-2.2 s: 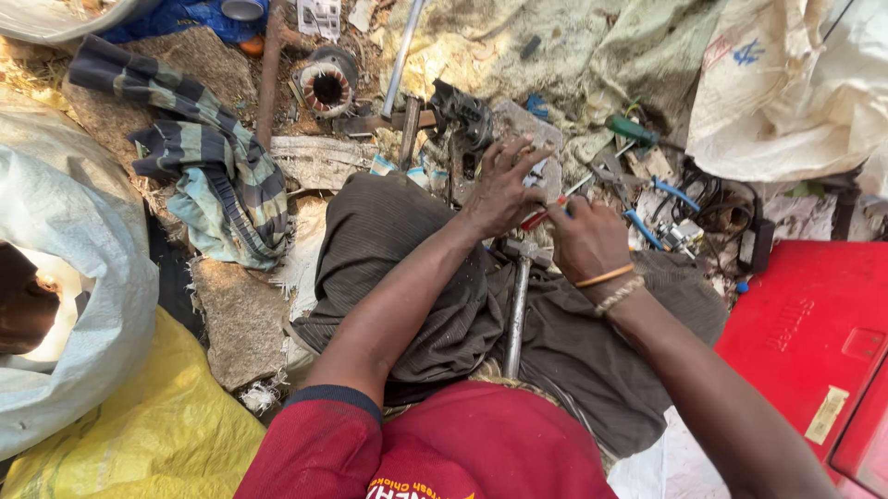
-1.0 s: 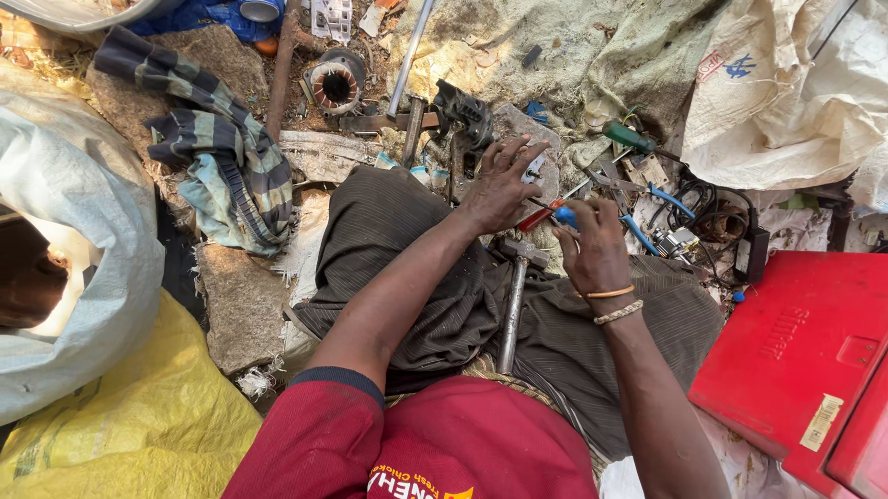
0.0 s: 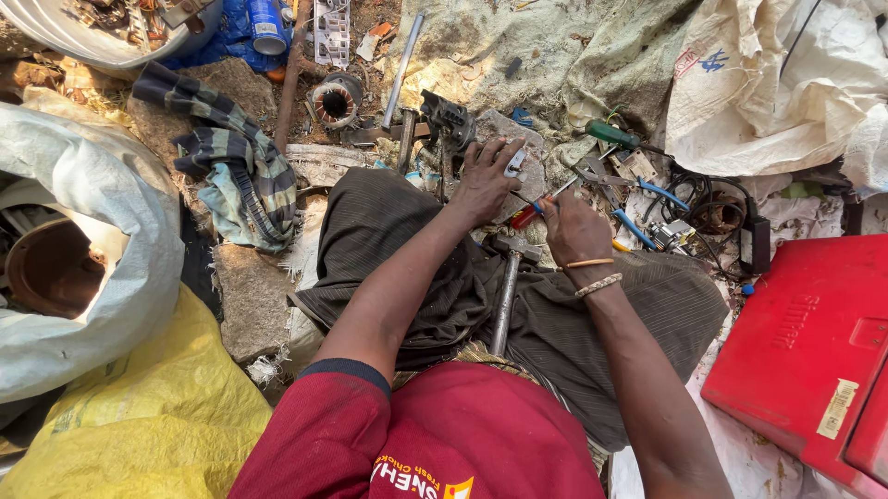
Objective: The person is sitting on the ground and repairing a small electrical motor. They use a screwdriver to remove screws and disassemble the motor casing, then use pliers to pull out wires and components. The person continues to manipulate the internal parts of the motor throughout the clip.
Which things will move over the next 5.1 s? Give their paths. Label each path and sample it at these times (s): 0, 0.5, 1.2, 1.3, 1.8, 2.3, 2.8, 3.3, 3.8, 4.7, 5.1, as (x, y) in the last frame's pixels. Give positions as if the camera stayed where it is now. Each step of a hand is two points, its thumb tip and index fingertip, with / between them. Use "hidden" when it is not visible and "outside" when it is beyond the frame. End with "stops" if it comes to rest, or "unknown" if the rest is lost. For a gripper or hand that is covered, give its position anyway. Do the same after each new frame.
blue-handled screwdriver: (540, 209) (576, 247) (564, 228) (560, 227) (559, 230) (559, 232) (567, 227) (553, 228) (545, 229) (551, 224) (543, 208)
small electric motor with metal bracket: (509, 165) (497, 165) (482, 168) (482, 167) (478, 168) (482, 165) (498, 170) (516, 176) stops
left hand: (502, 185)/(521, 187) (500, 186)/(493, 195) (485, 189)/(490, 183) (492, 192)/(492, 183) (482, 197)/(478, 200) (494, 199)/(487, 197) (506, 206)/(486, 201) (524, 219)/(520, 168) (526, 221)/(518, 160) (523, 218)/(521, 163) (524, 214)/(519, 161)
right hand: (546, 212)/(559, 215) (586, 255)/(592, 247) (570, 236)/(577, 231) (568, 235)/(574, 230) (566, 238)/(571, 232) (569, 239)/(575, 231) (575, 229)/(586, 230) (558, 233)/(572, 230) (548, 235)/(567, 234) (562, 225)/(576, 235) (542, 224)/(557, 205)

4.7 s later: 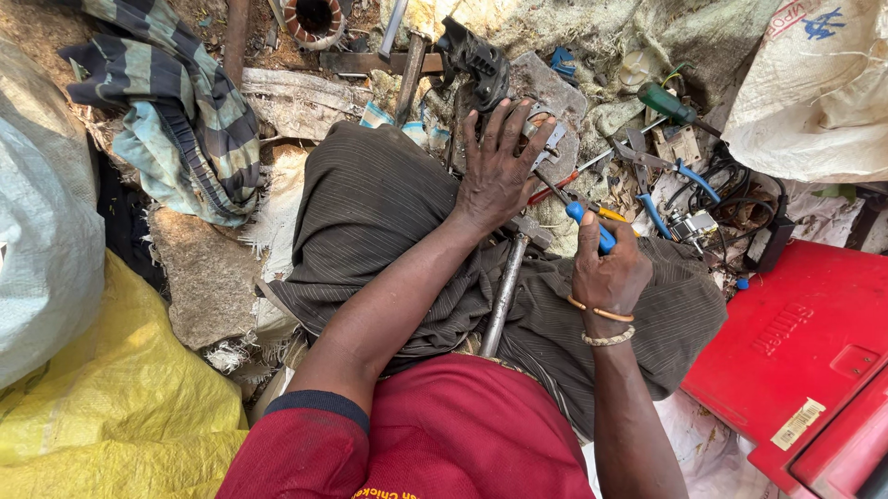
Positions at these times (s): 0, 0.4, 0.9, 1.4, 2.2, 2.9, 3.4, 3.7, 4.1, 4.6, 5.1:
blue-handled screwdriver: (574, 209) (575, 197) (570, 198) (574, 194) (603, 204) (591, 200) (590, 200) (661, 202) (661, 203) (664, 183) (676, 207)
small electric motor with metal bracket: (542, 134) (541, 132) (545, 127) (541, 127) (512, 117) (490, 111) (491, 105) (502, 112) (516, 123) (527, 130) (527, 130)
left hand: (536, 182)/(552, 123) (537, 176)/(551, 121) (541, 175)/(552, 115) (538, 176)/(549, 113) (513, 161)/(497, 168) (503, 164)/(489, 160) (507, 164)/(491, 155) (512, 165)/(505, 151) (558, 192)/(544, 172) outside (523, 153)/(525, 75)
right hand: (590, 216)/(599, 225) (569, 218)/(592, 197) (579, 211)/(580, 214) (579, 200)/(580, 202) (606, 222)/(611, 219) (594, 215)/(598, 211) (594, 214)/(599, 211) (656, 216)/(666, 213) (661, 218)/(672, 216) (666, 184)/(682, 177) (689, 226)/(692, 214)

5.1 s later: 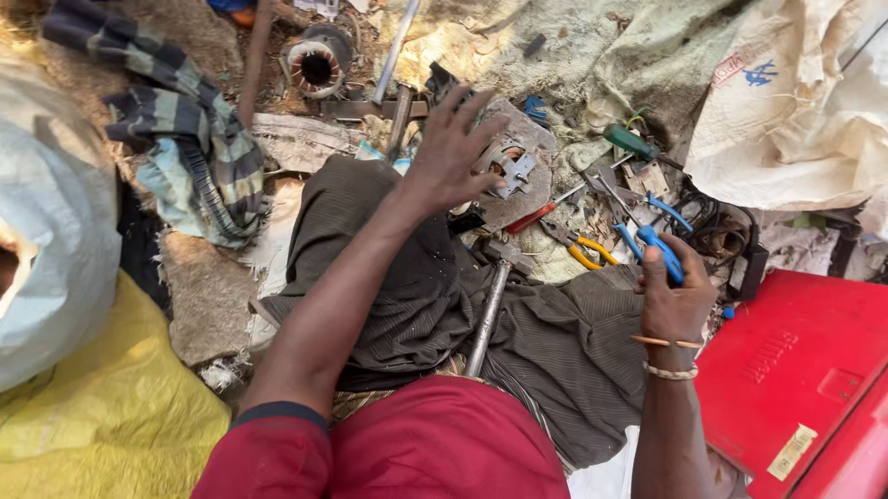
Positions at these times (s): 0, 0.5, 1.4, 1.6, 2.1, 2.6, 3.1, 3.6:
blue-handled screwdriver: (647, 234) (580, 206) (564, 212) (562, 209) (559, 204) (553, 210) (556, 206) hidden
small electric motor with metal bracket: (508, 169) (512, 187) (490, 188) (489, 190) (492, 191) (511, 194) (516, 189) hidden
left hand: (502, 188)/(501, 120) (517, 227)/(547, 180) (486, 233)/(514, 188) (486, 231)/(512, 188) (492, 229)/(518, 187) (506, 225)/(524, 172) (512, 223)/(546, 159) (561, 198)/(556, 199)
right hand: (659, 250)/(662, 241) (583, 217)/(594, 208) (564, 229)/(573, 215) (562, 224)/(572, 212) (570, 227)/(567, 204) (551, 206)/(557, 213) (560, 211)/(587, 225) (563, 197)/(573, 188)

